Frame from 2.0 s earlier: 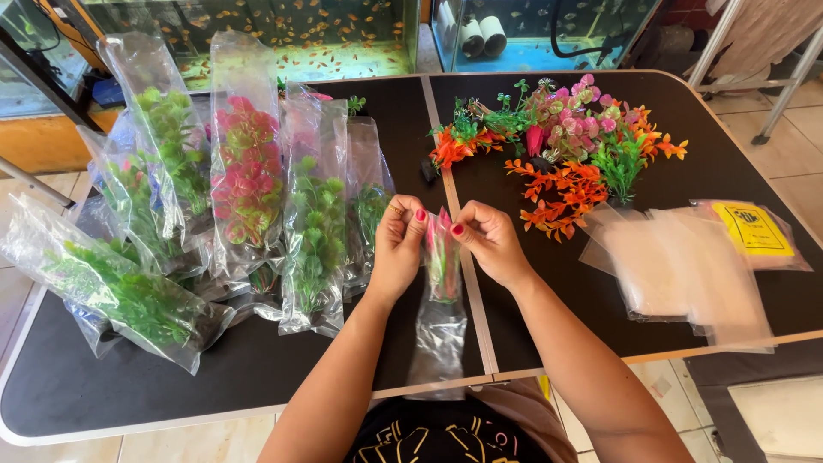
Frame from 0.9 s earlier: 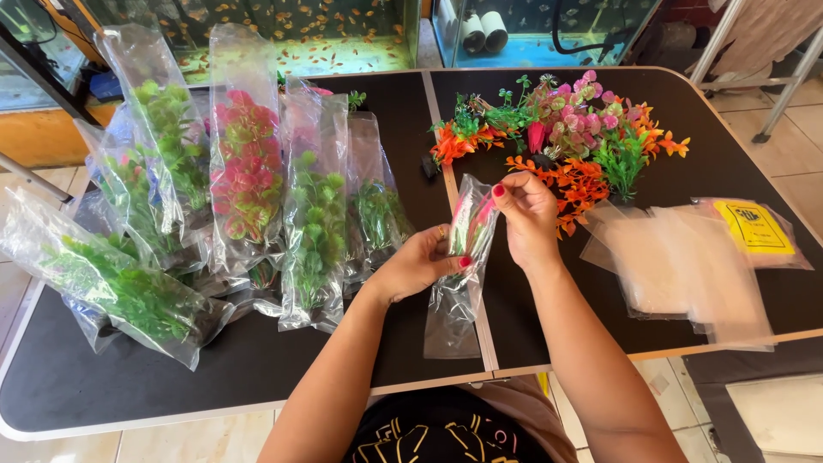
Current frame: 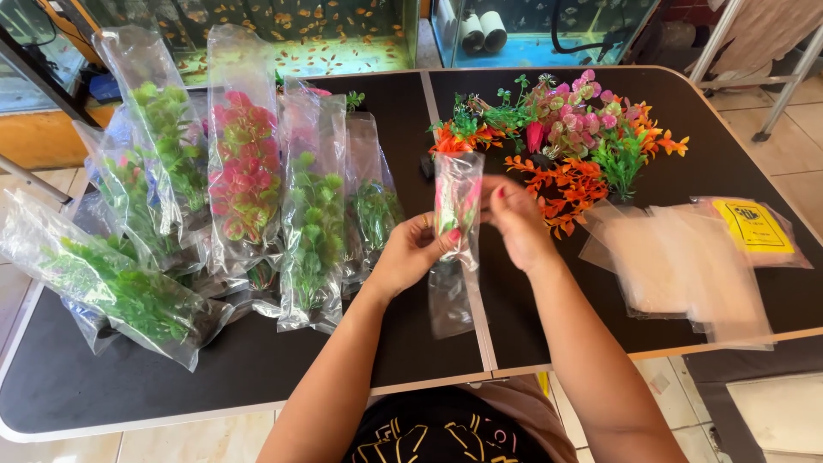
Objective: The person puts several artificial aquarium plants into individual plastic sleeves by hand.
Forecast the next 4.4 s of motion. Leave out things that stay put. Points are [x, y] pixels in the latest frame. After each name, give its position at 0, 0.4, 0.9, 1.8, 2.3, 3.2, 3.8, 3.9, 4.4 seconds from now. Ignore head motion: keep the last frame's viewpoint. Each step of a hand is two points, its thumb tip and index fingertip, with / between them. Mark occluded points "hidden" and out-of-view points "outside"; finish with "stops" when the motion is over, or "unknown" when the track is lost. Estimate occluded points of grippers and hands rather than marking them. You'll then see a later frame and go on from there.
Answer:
small pink-tipped green artificial plant: [457, 216] [461, 235] [481, 235] [485, 246] [483, 254] [429, 241] [433, 252] stops
short clear plastic sleeve: [455, 244] [454, 258] [471, 258] [477, 257] [478, 259] [425, 237] [426, 240] [428, 245] [434, 247]
left hand: [468, 237]/[462, 230] [475, 253]/[460, 254] [482, 267]/[473, 267] [478, 288]/[472, 277] [486, 284]/[486, 267] [438, 208]/[426, 204] [416, 192]/[421, 201] [414, 191]/[417, 194] [431, 208]/[434, 212]
right hand: [491, 187]/[473, 184] [467, 204]/[466, 205] [496, 180]/[487, 196] [509, 175]/[501, 192] [510, 184]/[491, 183] [436, 265]/[431, 257] [435, 277]/[433, 273] [435, 283]/[433, 276] [432, 270]/[432, 258]

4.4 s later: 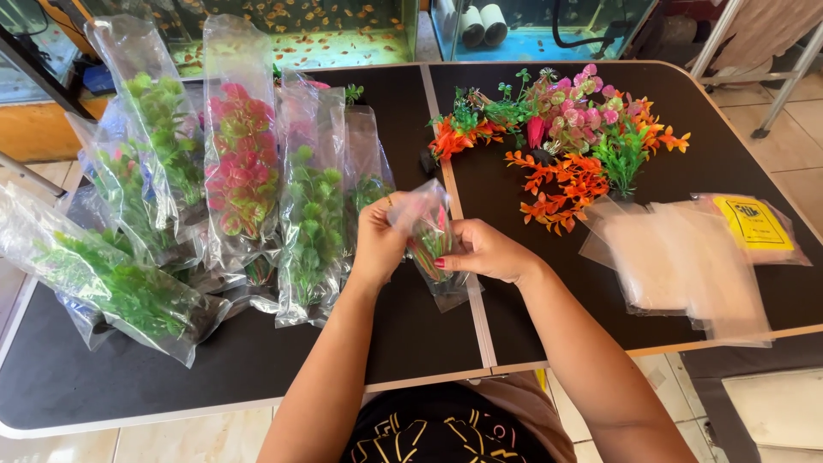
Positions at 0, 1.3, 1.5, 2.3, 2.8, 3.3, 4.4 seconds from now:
small pink-tipped green artificial plant: [435, 246] [430, 250] [431, 255] [432, 259] [436, 259] [476, 184] [457, 181]
short clear plastic sleeve: [431, 242] [414, 235] [414, 237] [412, 243] [413, 241] [497, 134] [465, 147]
left hand: [428, 203]/[431, 207] [379, 176]/[387, 195] [374, 173]/[380, 178] [352, 167]/[354, 169] [336, 175]/[325, 158] [469, 243]/[453, 209] [444, 229]/[438, 229]
right hand: [429, 265]/[429, 253] [438, 302]/[428, 293] [446, 311]/[430, 298] [444, 298]/[441, 300] [454, 304]/[448, 299] [452, 206]/[451, 207] [470, 197]/[465, 174]

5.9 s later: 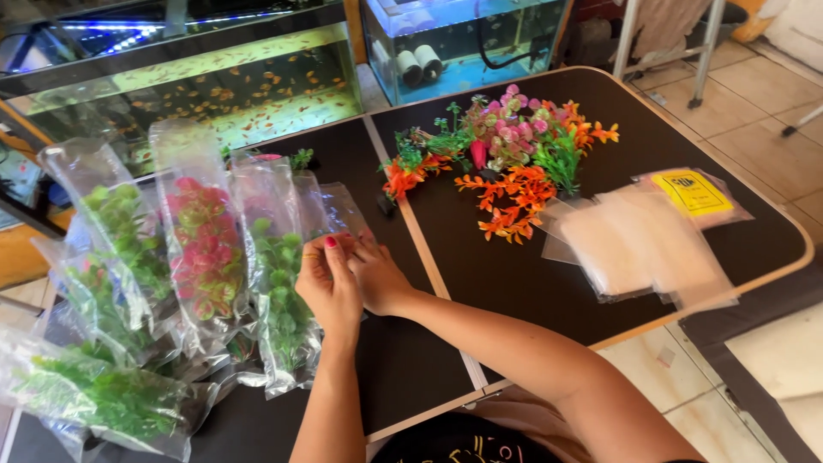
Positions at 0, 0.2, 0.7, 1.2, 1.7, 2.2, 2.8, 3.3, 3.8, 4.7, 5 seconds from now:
long clear plastic sleeve: [669, 246] [669, 246] [669, 246] [669, 246] [667, 237] [671, 233] [800, 208] [607, 224] [419, 285] [423, 334] [423, 339]
left hand: [326, 238]/[342, 241] [328, 236]/[345, 241] [336, 235]/[352, 241] [412, 256]/[413, 263] [418, 261]/[419, 268] [418, 259]/[417, 266] [414, 262]/[414, 266] [423, 261]/[424, 264] [336, 243]/[346, 213] [386, 238]/[388, 241] [389, 240]/[379, 244]
right hand: [345, 280]/[340, 260] [344, 272]/[341, 255] [386, 273]/[383, 228] [650, 243]/[658, 231] [669, 270]/[670, 261] [705, 245]/[706, 252] [815, 228]/[806, 233] [668, 190]/[666, 187] [392, 229]/[399, 228] [392, 248]/[408, 247] [395, 254]/[404, 248]

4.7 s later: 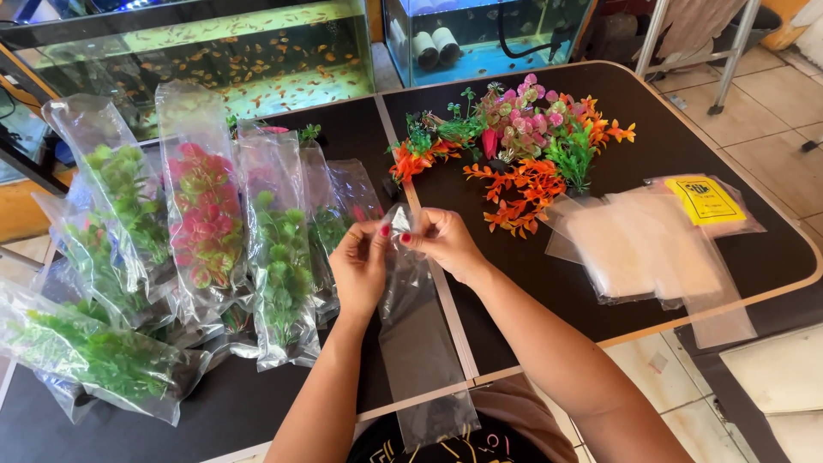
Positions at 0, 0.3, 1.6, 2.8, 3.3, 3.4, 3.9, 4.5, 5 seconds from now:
long clear plastic sleeve: [419, 324] [419, 330] [420, 313] [390, 242] [409, 217] [406, 216] [395, 204] [392, 209] [367, 225]
left hand: [390, 225]/[391, 228] [392, 227]/[382, 231] [424, 251]/[418, 239] [391, 227]/[381, 240] [412, 243]/[402, 243] [411, 241]/[404, 245] [389, 236]/[379, 252] [391, 236]/[381, 249] [379, 225]/[374, 231]
right hand: [395, 236]/[411, 235] [397, 241]/[407, 237] [409, 212]/[408, 217] [390, 241]/[393, 234] [405, 221]/[411, 230] [402, 225]/[410, 234] [397, 261]/[395, 248] [395, 274]/[388, 253] [396, 301]/[394, 286]

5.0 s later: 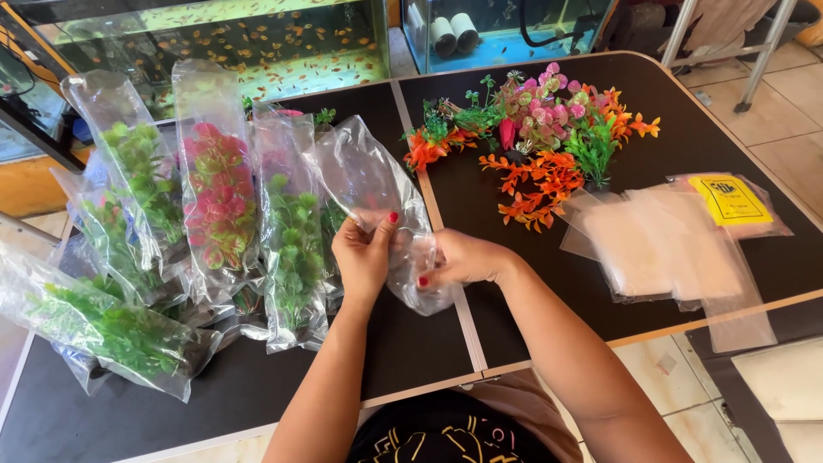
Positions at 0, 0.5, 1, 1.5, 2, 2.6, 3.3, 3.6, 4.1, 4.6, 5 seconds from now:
long clear plastic sleeve: [382, 212] [439, 270] [429, 286] [431, 311] [416, 310] [416, 309] [419, 312] [413, 312] [415, 312] [412, 300] [419, 305]
orange leafy artificial plant: [536, 185] [536, 185] [536, 185] [536, 185] [527, 183] [556, 91] [424, 154] [411, 158] [422, 155] [430, 158] [431, 154]
left hand: [393, 213]/[388, 219] [420, 218]/[416, 217] [410, 220]/[409, 227] [405, 217]/[406, 223] [404, 215]/[404, 224] [405, 216]/[406, 223] [421, 224]/[414, 225] [417, 217]/[410, 220] [412, 221]/[405, 222] [403, 214]/[379, 220] [408, 212]/[400, 221]
right hand: [408, 290]/[406, 274] [420, 223]/[435, 231] [425, 207]/[427, 228] [422, 212]/[428, 223] [565, 183]/[551, 165] [574, 107]/[563, 101] [437, 164]/[436, 154] [444, 167]/[431, 166] [420, 192]/[419, 181] [417, 204]/[424, 175] [411, 201]/[429, 174]

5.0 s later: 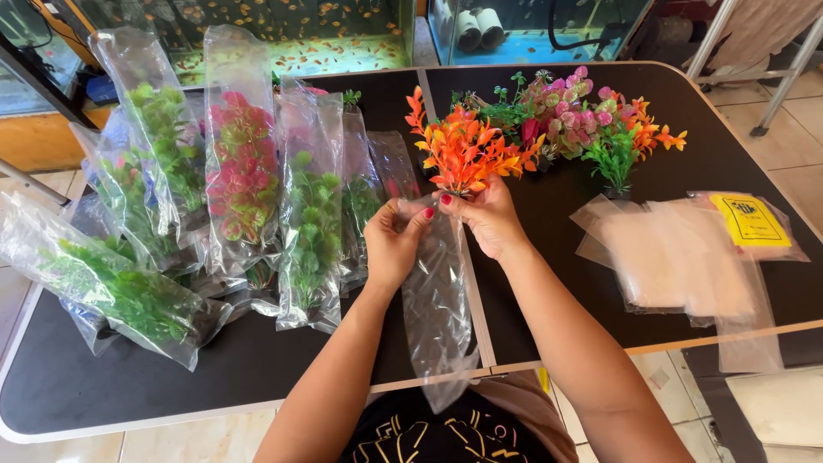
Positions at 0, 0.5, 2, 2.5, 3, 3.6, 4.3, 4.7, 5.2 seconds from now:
long clear plastic sleeve: [437, 302] [428, 304] [429, 308] [429, 306] [426, 306] [424, 316] stops
orange leafy artificial plant: [468, 149] [468, 150] [500, 154] [492, 160] [479, 161] [472, 168] [467, 159] [478, 157] [468, 167]
left hand: [436, 207]/[426, 215] [435, 210]/[422, 210] [455, 234]/[428, 213] [448, 223]/[420, 205] [443, 222]/[421, 204] [424, 209]/[435, 219] [449, 231]/[427, 192] [444, 228]/[420, 192] [431, 211]/[423, 204]
right hand: [439, 195]/[458, 170] [438, 199]/[459, 168] [458, 195]/[478, 169] [445, 205]/[468, 172] [444, 214]/[460, 173] [443, 221]/[451, 194] [444, 196]/[452, 169] [448, 208]/[462, 175] [442, 214]/[451, 188]

